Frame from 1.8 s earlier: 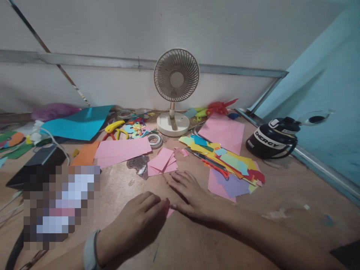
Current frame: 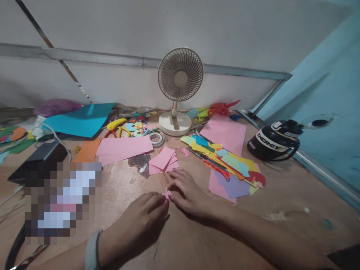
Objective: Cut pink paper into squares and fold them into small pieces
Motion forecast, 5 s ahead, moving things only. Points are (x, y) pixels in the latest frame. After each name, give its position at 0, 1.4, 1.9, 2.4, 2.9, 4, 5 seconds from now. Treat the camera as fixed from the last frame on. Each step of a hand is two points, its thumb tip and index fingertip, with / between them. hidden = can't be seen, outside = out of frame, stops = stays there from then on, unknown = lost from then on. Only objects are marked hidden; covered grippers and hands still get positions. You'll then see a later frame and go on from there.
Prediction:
small folded pink paper piece: (168, 195) (169, 195) (168, 195) (169, 193) (169, 196) (168, 191) (165, 181)
left hand: (168, 212)/(173, 209) (167, 211)/(174, 206) (172, 208)/(173, 204) (169, 204)/(171, 203) (170, 207)/(168, 209) (157, 195)/(167, 190) (162, 192)/(163, 178)
right hand: (171, 195)/(169, 192) (171, 194)/(171, 192) (172, 191)/(170, 193) (175, 201)/(170, 203) (166, 193)/(177, 195) (171, 195)/(170, 184) (169, 184)/(170, 187)

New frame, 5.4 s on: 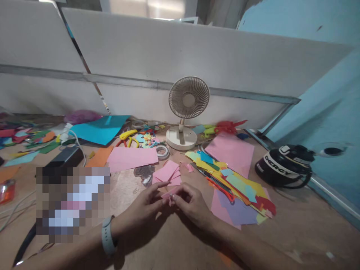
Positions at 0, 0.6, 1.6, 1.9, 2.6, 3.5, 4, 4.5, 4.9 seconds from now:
small folded pink paper piece: (171, 197) (166, 201) (167, 205) (166, 205) (166, 200) (166, 196) (166, 198) stops
left hand: (171, 198)/(173, 185) (167, 195)/(167, 190) (171, 200)/(175, 208) (172, 202)/(171, 214) (170, 198)/(172, 212) (170, 196)/(178, 197) (170, 200)/(178, 201) (173, 206)/(177, 208) (173, 203)/(177, 209)
right hand: (172, 193)/(173, 197) (172, 208)/(173, 214) (168, 218)/(163, 213) (164, 220)/(160, 218) (166, 214)/(164, 213) (170, 198)/(169, 203) (170, 197)/(173, 204) (167, 199)/(171, 194) (169, 198)/(171, 197)

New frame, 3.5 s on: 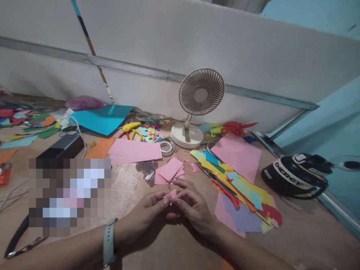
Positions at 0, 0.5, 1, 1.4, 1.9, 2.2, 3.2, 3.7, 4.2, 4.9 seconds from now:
small folded pink paper piece: (171, 197) (171, 199) (170, 201) (170, 201) (171, 204) (171, 205) (173, 206) (174, 205) (174, 200) (173, 202)
left hand: (177, 198)/(185, 200) (176, 202)/(184, 203) (179, 209)/(183, 211) (179, 207)/(182, 212) (179, 210)/(176, 220) (179, 210)/(177, 222) (176, 198)/(177, 215) (176, 200)/(174, 218) (174, 200)/(176, 195) (173, 200)/(171, 199)
right hand: (175, 200)/(173, 204) (175, 199)/(178, 205) (172, 200)/(175, 195) (173, 199)/(175, 197) (175, 196)/(177, 202) (177, 198)/(179, 203) (174, 201)/(172, 217) (175, 202)/(173, 215) (175, 197)/(176, 211) (176, 199)/(178, 197)

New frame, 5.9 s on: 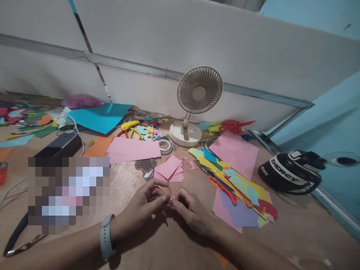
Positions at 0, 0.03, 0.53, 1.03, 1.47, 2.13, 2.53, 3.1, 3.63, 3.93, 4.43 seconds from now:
small folded pink paper piece: (171, 200) (171, 199) (173, 202) (172, 211) (172, 214) (176, 225) (178, 218) (187, 177) stops
pink paper square: (168, 167) (168, 167) (168, 167) (168, 167) (168, 167) (168, 167) (168, 167) (168, 167) (167, 167) (167, 167) (175, 195)
left hand: (171, 197)/(169, 191) (171, 196)/(169, 191) (173, 201)/(172, 207) (176, 206)/(170, 227) (171, 212)/(163, 232) (177, 215)/(168, 241) (172, 209)/(163, 232) (170, 199)/(160, 222) (170, 200)/(162, 222) (170, 200)/(163, 223) (169, 209)/(170, 176)
right hand: (171, 200)/(176, 207) (171, 199)/(176, 207) (173, 205)/(174, 218) (173, 213)/(172, 223) (175, 215)/(176, 230) (174, 217)/(174, 236) (179, 204)/(184, 219) (196, 164)/(197, 177) (168, 181)/(167, 175) (171, 175)/(167, 173) (190, 189)/(186, 192)

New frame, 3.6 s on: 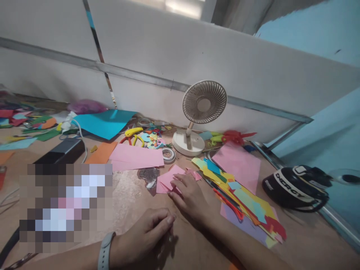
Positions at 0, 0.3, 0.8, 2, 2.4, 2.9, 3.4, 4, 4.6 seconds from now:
pink paper square: (171, 177) (171, 178) (184, 210) (170, 181) (185, 232) (183, 244) (182, 226) (178, 222) (177, 220)
left hand: (177, 215)/(167, 240) (177, 214)/(168, 240) (175, 224)/(177, 188) (168, 207)/(172, 188) (166, 218)/(177, 220) (166, 252)/(171, 259) outside/(182, 228) outside/(184, 230) outside/(188, 230)
right hand: (171, 192)/(171, 186) (176, 186)/(171, 184) (198, 203)/(193, 206) (175, 181)/(180, 182) (198, 236)/(194, 227) (188, 242)/(183, 245) (192, 241)/(188, 233) (186, 222)/(190, 226) (182, 218)/(188, 221)

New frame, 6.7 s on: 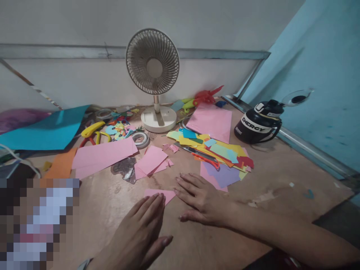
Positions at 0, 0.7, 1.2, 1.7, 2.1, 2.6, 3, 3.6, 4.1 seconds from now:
pink paper square: (160, 196) (160, 196) (160, 198) (158, 198) (160, 197) (160, 198) (159, 200) (162, 203) (160, 193)
left hand: (169, 238)/(168, 203) (180, 248)/(175, 203) (162, 256)/(164, 215) (162, 253)/(164, 213) (161, 259)/(164, 215) (158, 237)/(158, 201) (163, 261)/(167, 213) (158, 244)/(158, 207) (151, 231)/(161, 208)
right hand: (180, 220)/(175, 192) (180, 220)/(175, 193) (177, 201)/(179, 193) (169, 201)/(182, 198) (181, 188)/(184, 185) (168, 193)/(159, 192) (156, 196)/(157, 190) (165, 189)/(166, 188) (164, 184)/(168, 181)

